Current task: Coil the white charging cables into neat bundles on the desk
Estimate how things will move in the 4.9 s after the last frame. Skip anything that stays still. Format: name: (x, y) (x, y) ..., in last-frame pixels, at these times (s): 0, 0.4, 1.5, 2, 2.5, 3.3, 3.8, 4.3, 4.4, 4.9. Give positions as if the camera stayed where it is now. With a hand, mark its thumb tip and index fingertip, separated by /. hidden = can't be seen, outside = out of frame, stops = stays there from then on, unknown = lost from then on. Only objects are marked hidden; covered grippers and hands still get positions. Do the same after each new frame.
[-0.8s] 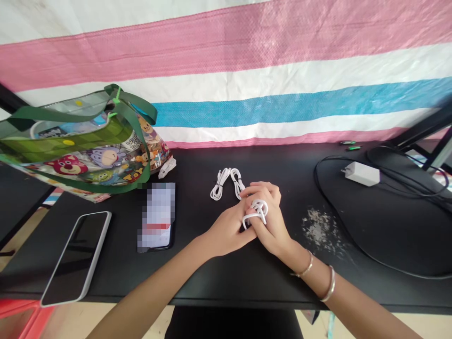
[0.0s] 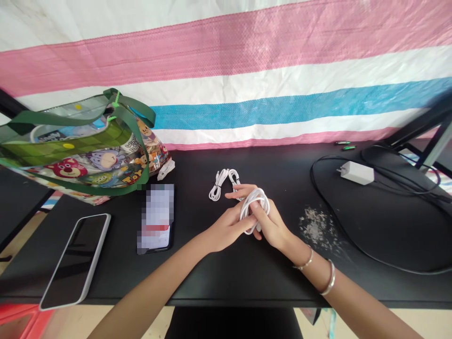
white charging cable: (255, 208) (253, 205) (246, 199) (243, 199) (243, 197) (242, 194) (246, 196) (256, 193) (257, 187) (245, 180)
left hand: (264, 216)/(266, 213) (262, 208)/(254, 225) (239, 192)/(240, 193) (236, 192)/(234, 196) (236, 192)/(236, 196) (239, 188)/(231, 201) (256, 204)/(247, 197) (253, 199)/(249, 200) (248, 194)/(246, 196) (233, 186)/(223, 187)
right hand: (250, 199)/(229, 199) (242, 197)/(237, 197) (264, 186)/(249, 193) (251, 190)/(248, 196) (247, 191)/(249, 195) (246, 195)/(246, 189) (251, 186)/(248, 187) (280, 172)/(271, 178) (291, 165)/(280, 175) (320, 153)/(311, 171)

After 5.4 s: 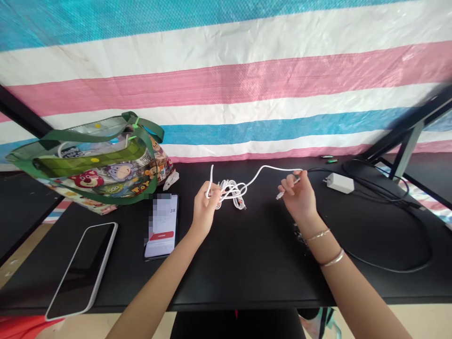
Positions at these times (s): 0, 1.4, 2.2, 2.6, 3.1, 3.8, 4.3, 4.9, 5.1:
white charging cable: (241, 188) (260, 218) (255, 212) (254, 210) (248, 210) (254, 209) (255, 207) stops
left hand: (222, 187)/(218, 197) (171, 214)/(175, 227) (229, 198)/(237, 204) (241, 200)/(245, 207) (235, 201)/(241, 207) (234, 210)/(243, 198) (239, 209)/(242, 197) (238, 212)/(242, 209) (235, 206)/(240, 211)
right hand: (302, 166)/(294, 178) (401, 160)/(367, 184) (286, 179)/(278, 176) (255, 190)/(244, 184) (253, 193)/(249, 201) (263, 190)/(261, 195) (263, 190)/(260, 193) (266, 189)/(261, 191) (265, 193)/(261, 195)

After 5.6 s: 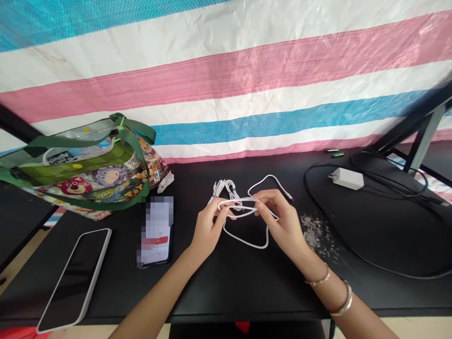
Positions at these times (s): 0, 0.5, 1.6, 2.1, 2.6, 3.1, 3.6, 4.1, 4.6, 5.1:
white charging cable: (245, 211) (244, 214) (244, 215) (242, 214) (238, 210) (244, 214) (244, 214) (246, 218) (247, 218) (256, 208)
left hand: (227, 206)/(235, 208) (225, 209)/(233, 207) (224, 207)/(234, 207) (222, 205)/(232, 207) (217, 201)/(225, 198) (225, 209)/(239, 205) (228, 208)/(241, 209) (233, 215)/(237, 212) (235, 215)/(240, 208) (229, 215)/(240, 216)
right hand: (253, 201)/(252, 200) (255, 203)/(252, 206) (252, 203)/(249, 202) (249, 211)/(246, 202) (249, 206)/(244, 204) (254, 202)/(245, 206) (254, 202)/(245, 207) (250, 204)/(246, 206) (251, 202)/(242, 205) (267, 189)/(257, 194)

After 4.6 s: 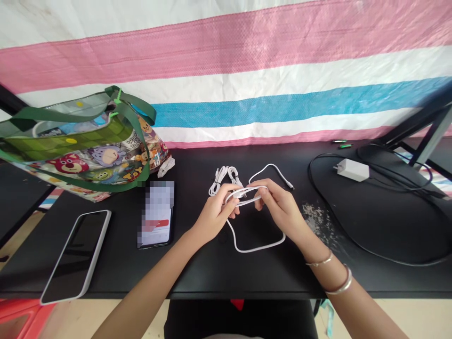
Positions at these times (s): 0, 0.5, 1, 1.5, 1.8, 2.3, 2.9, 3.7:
white charging cable: (251, 202) (262, 193) (258, 196) (254, 196) (250, 198) (247, 199) (242, 184) (242, 191)
left hand: (238, 199)/(243, 193) (232, 199)/(243, 200) (241, 198)/(243, 204) (238, 193)/(249, 194) (234, 192)/(243, 185) (232, 195)/(243, 193) (221, 184)/(232, 188) (213, 184)/(222, 182)
right hand: (257, 186)/(246, 190) (275, 172)/(263, 179) (262, 180)/(251, 186) (259, 183)/(246, 188) (254, 187)/(242, 192) (247, 193)/(237, 195) (281, 188)/(255, 184) (260, 200)/(267, 215)

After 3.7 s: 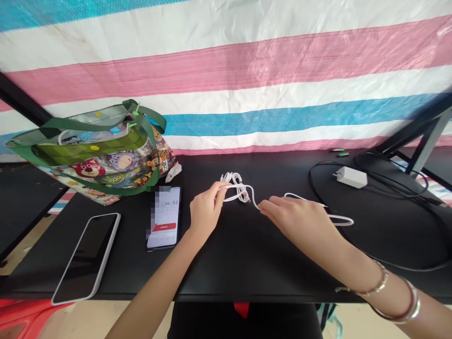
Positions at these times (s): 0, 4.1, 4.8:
white charging cable: (247, 195) (247, 201) (251, 204)
left hand: (220, 188)/(228, 186) (237, 181)/(242, 174) (242, 194)/(248, 191)
right hand: (265, 204)/(272, 218) (249, 193)/(238, 193) (251, 199)/(242, 196)

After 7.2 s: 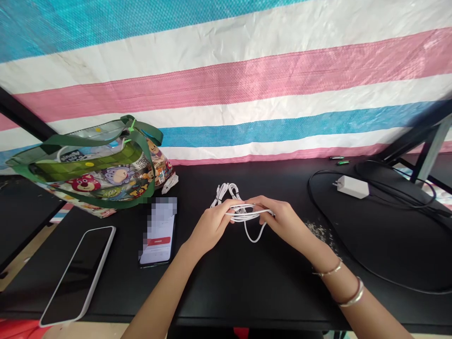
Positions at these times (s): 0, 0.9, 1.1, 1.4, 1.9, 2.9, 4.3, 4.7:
white charging cable: (248, 215) (248, 212) (248, 211) (247, 209) (247, 210) (251, 217) (230, 199) (234, 205)
left hand: (231, 211)/(246, 206) (230, 207)/(241, 202) (231, 207)/(241, 201) (231, 208)/(241, 200) (230, 205)/(236, 203) (235, 212)/(249, 208) (205, 193)/(215, 190) (219, 200)/(231, 198)
right hand: (254, 206)/(243, 210) (254, 208)/(248, 202) (254, 206)/(249, 201) (255, 203)/(249, 201) (256, 206)/(249, 202) (255, 207)/(251, 211) (258, 202)/(249, 207) (245, 219)/(240, 227)

